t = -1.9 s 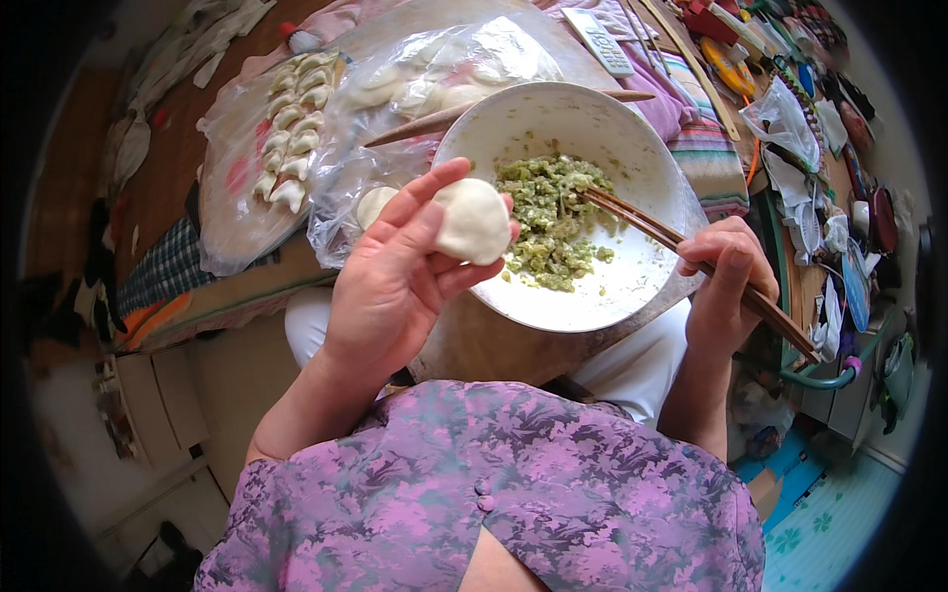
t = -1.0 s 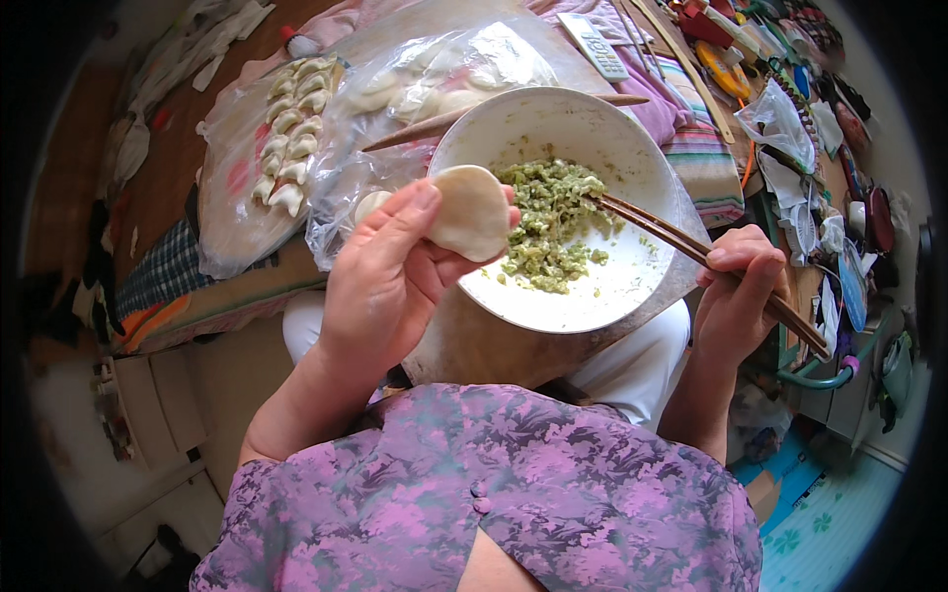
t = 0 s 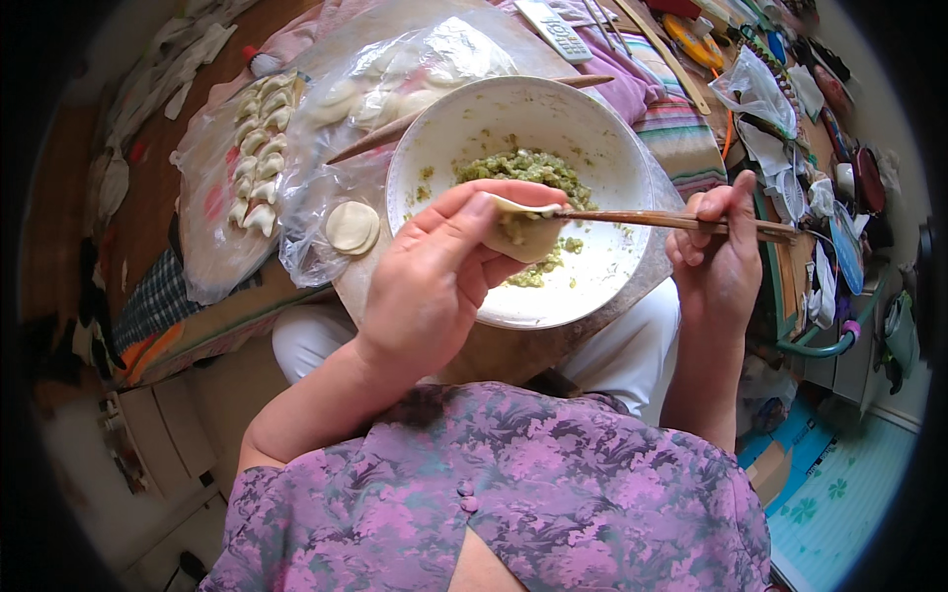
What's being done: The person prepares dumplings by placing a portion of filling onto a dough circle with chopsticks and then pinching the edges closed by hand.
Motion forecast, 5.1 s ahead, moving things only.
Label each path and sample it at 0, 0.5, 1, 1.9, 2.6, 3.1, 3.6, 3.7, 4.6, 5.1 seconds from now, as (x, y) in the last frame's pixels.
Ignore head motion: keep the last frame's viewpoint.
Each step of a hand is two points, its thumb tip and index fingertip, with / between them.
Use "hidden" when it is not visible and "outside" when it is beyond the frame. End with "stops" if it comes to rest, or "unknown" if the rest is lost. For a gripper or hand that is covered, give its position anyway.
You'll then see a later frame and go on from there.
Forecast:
pair of wooden chopsticks: (681, 222) (714, 251) (694, 233) (678, 284) (672, 245) (656, 264) (657, 267) (646, 260) (671, 335) (650, 314)
dough wrapper / dumpling: (523, 226) (467, 223) (467, 229) (503, 238) (523, 251) (519, 250) (517, 251) (509, 256) (474, 231) (528, 263)
left hand: (482, 188)/(545, 189) (413, 192)/(478, 176) (411, 196)/(477, 181) (448, 189)/(524, 194) (483, 214)/(542, 208) (476, 215)/(534, 205) (469, 210)/(534, 203) (467, 215)/(531, 206) (398, 176)/(494, 180) (542, 309)/(550, 212)
right hand: (758, 186)/(716, 209) (746, 219)/(702, 241) (732, 198)/(683, 225) (776, 297)/(703, 287) (780, 233)/(730, 250) (724, 267)/(715, 254) (757, 261)/(716, 261) (744, 244)/(702, 255) (594, 312)/(592, 281) (553, 262)/(569, 245)

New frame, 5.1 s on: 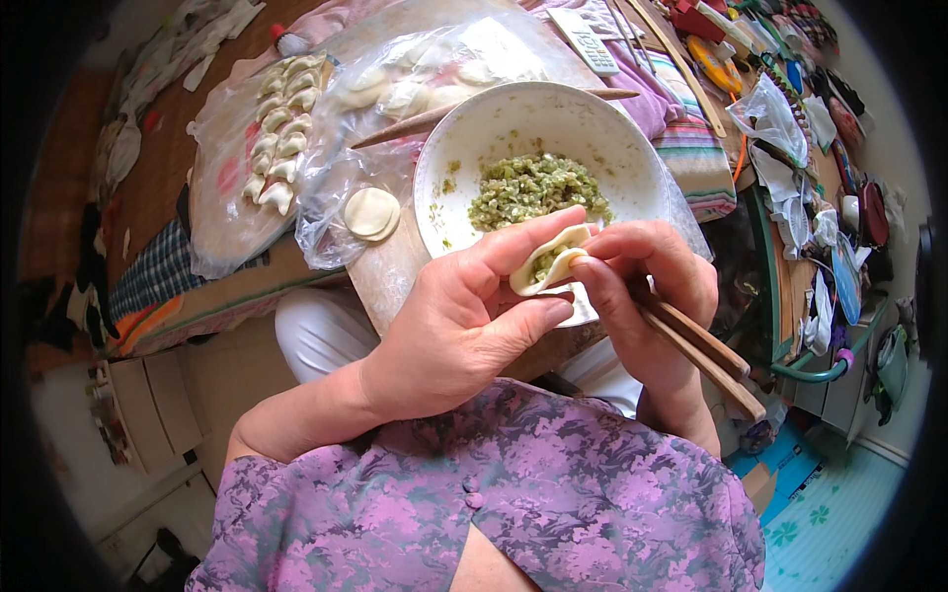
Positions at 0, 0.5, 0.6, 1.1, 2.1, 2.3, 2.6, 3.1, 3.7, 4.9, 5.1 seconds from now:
pair of wooden chopsticks: (662, 318) (670, 319) (673, 314) (649, 342) (624, 349) (628, 343) (613, 349) (631, 344) (647, 334) (669, 326) (676, 322)
dough wrapper / dumpling: (551, 262) (552, 256) (549, 258) (541, 269) (549, 289) (551, 294) (546, 298) (545, 281) (549, 249) (563, 250) (563, 255)
left hand: (563, 306)/(574, 215) (515, 257)/(562, 212) (504, 257)/(556, 213) (530, 279)/(555, 232) (542, 285)/(549, 275) (545, 287)/(548, 280) (544, 283)/(548, 278) (530, 259)/(553, 263) (504, 247)/(548, 200) (518, 271)/(559, 189) (512, 276)/(557, 195)
right hand: (574, 263)/(591, 248) (574, 273)/(605, 255) (568, 288)/(600, 261) (582, 299)/(577, 277) (563, 318)/(595, 313) (560, 311)/(598, 310) (559, 312)/(592, 312) (556, 291)/(598, 299) (569, 271)/(605, 288) (585, 262)/(610, 278) (589, 266)/(612, 282)

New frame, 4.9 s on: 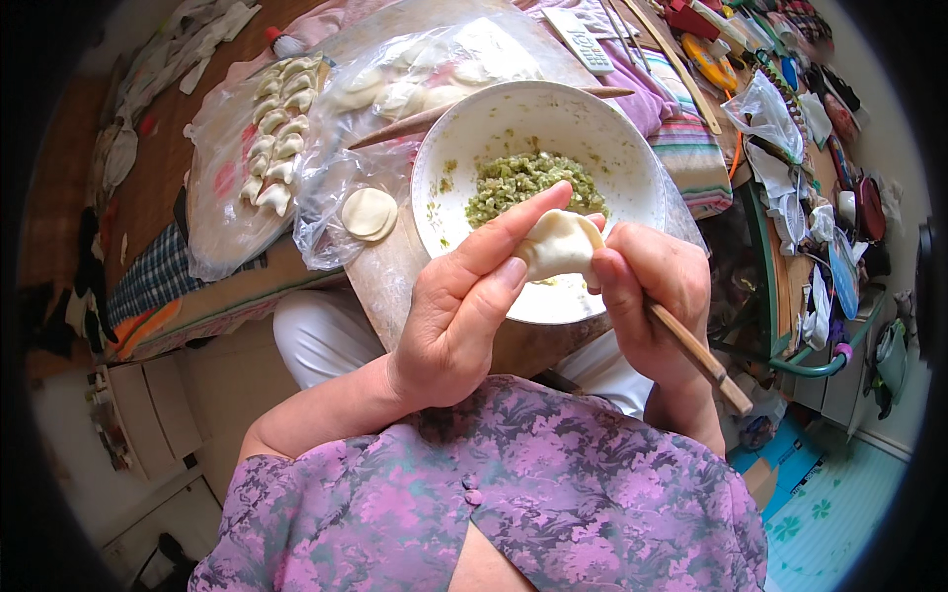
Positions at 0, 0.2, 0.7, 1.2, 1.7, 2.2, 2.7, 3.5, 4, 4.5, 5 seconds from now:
pair of wooden chopsticks: (667, 320) (674, 316) (673, 303) (670, 288) (668, 291) (670, 289) (669, 288) (678, 290) (682, 287) (687, 265) (687, 250)
dough wrapper / dumpling: (560, 246) (560, 251) (538, 251) (234, 216) stops
dough wrapper / dumpling: (367, 212) (367, 212) (367, 212) (367, 212) (367, 212) (367, 212) (367, 212) (372, 211) (369, 215) (320, 204) (418, 235)
left hand: (515, 267)/(555, 186) (510, 273)/(553, 192) (492, 254)/(538, 196) (232, 240)/(236, 197) (230, 237)/(241, 208) (231, 223)/(237, 201) (224, 223)/(228, 202) (376, 228)/(366, 184) (357, 217)/(350, 203) (288, 200)/(288, 191) (397, 219)/(419, 203)
right hand: (582, 258)/(607, 273) (586, 261)/(609, 277) (600, 252)/(613, 271) (656, 248)/(642, 276) (656, 253)/(645, 276) (659, 255)/(645, 276) (663, 254)/(645, 276) (688, 261)/(653, 277) (678, 259)/(650, 277) (686, 223)/(666, 248) (691, 210)/(656, 234)

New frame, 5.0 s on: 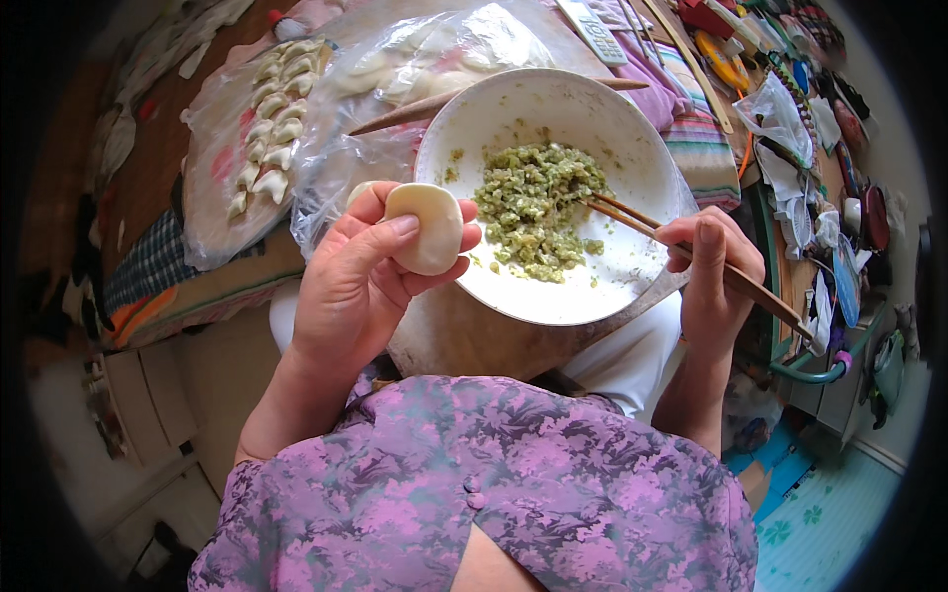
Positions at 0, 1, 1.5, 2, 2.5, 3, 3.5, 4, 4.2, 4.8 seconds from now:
pair of wooden chopsticks: (702, 256) (699, 242) (700, 229) (703, 252) (713, 269) (700, 253) (702, 270) (682, 245) (685, 247) (676, 244)
dough wrapper / dumpling: (424, 228) (446, 220) (474, 205) (572, 230) (551, 238) (550, 231) (560, 234) (560, 237) (557, 231) (557, 239)
left hand: (401, 210)/(425, 194) (410, 201)/(457, 175) (434, 180)/(489, 160) (533, 188)/(588, 189) (514, 196)/(572, 195) (512, 194)/(567, 184) (518, 195)/(575, 189) (515, 199)/(570, 190) (516, 195)/(570, 187) (516, 200)/(571, 197)
right hand: (710, 215)/(671, 237) (712, 203)/(674, 230) (775, 200)/(738, 229) (800, 225)/(743, 256) (821, 282)/(755, 281) (821, 254)/(761, 266) (815, 277)/(747, 281) (792, 236)/(739, 258) (802, 234)/(750, 260) (789, 234)/(734, 255)

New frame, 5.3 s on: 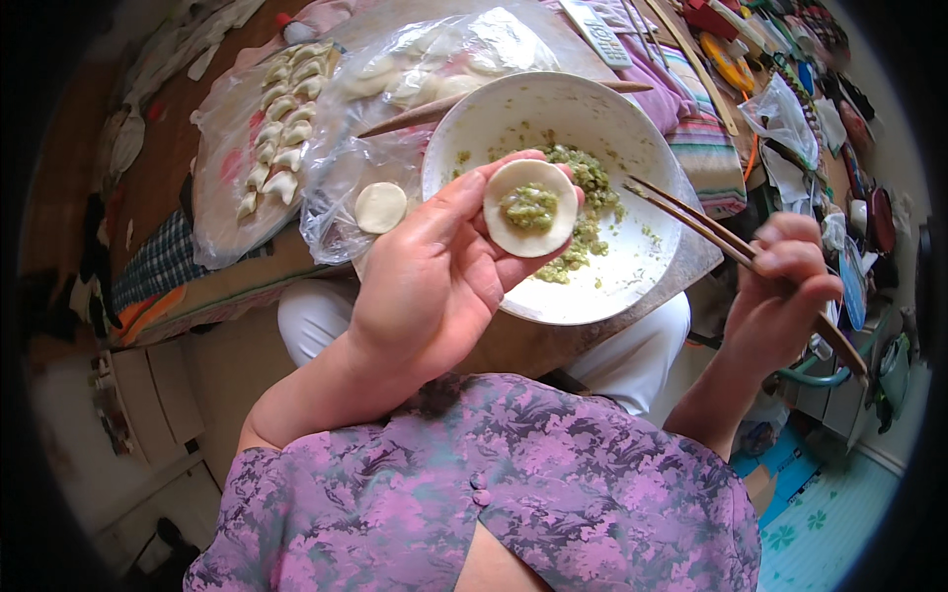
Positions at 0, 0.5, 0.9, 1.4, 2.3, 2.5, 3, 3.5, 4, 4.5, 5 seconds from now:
pair of wooden chopsticks: (749, 259) (649, 342) (703, 305) (707, 307) (667, 337) (663, 335) (655, 317) (645, 329) (649, 333) (645, 329) (656, 324)
dough wrapper / dumpling: (530, 207) (544, 221) (569, 230) (583, 238) (568, 248) (557, 252) (557, 273) stops
left hand: (470, 167)/(538, 158) (481, 175)/(558, 173) (571, 278)/(570, 181) (558, 262)/(582, 201) (522, 238)/(569, 207) (506, 234)/(557, 194) (524, 256)/(551, 245) (537, 266)/(560, 249) (549, 271)/(556, 269) (539, 248)/(566, 246) (541, 238)/(570, 244)
right hand: (847, 295)/(760, 262) (574, 270)/(584, 251) (608, 235)/(625, 232) (610, 235)/(626, 232) (579, 269)/(594, 268) (591, 266)/(593, 262) (566, 310)/(600, 280) (571, 286)/(605, 294) (566, 307)/(599, 296) (573, 275)/(612, 294) (583, 263)/(611, 278)

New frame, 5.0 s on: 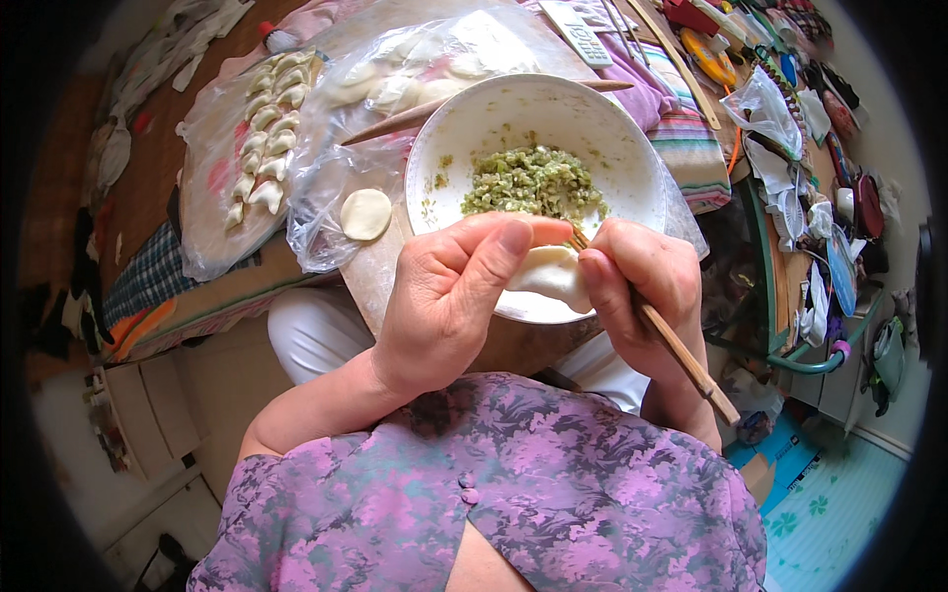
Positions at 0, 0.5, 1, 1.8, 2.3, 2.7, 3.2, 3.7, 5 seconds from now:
pair of wooden chopsticks: (650, 318) (659, 305) (677, 295) (675, 308) (688, 280) (672, 297) (689, 275) (671, 271) (672, 274)
dough wrapper / dumpling: (551, 275) (561, 259) (577, 238) (580, 205) (584, 270) (570, 273) (512, 247) (205, 229) (244, 227)
left hand: (535, 235)/(564, 241) (540, 230)/(571, 231) (535, 234)/(562, 180) (539, 225)/(539, 139) (535, 258)/(566, 191) (533, 260)/(564, 200) (460, 237)/(493, 178) (191, 234)/(198, 213) (360, 211)/(363, 186)
right hand: (577, 260)/(605, 274) (588, 240)/(607, 262) (606, 224)/(619, 253) (588, 231)/(600, 260) (608, 226)/(622, 259) (581, 235)/(618, 260) (663, 212)/(639, 262) (668, 223)/(647, 265) (670, 236)/(647, 270)

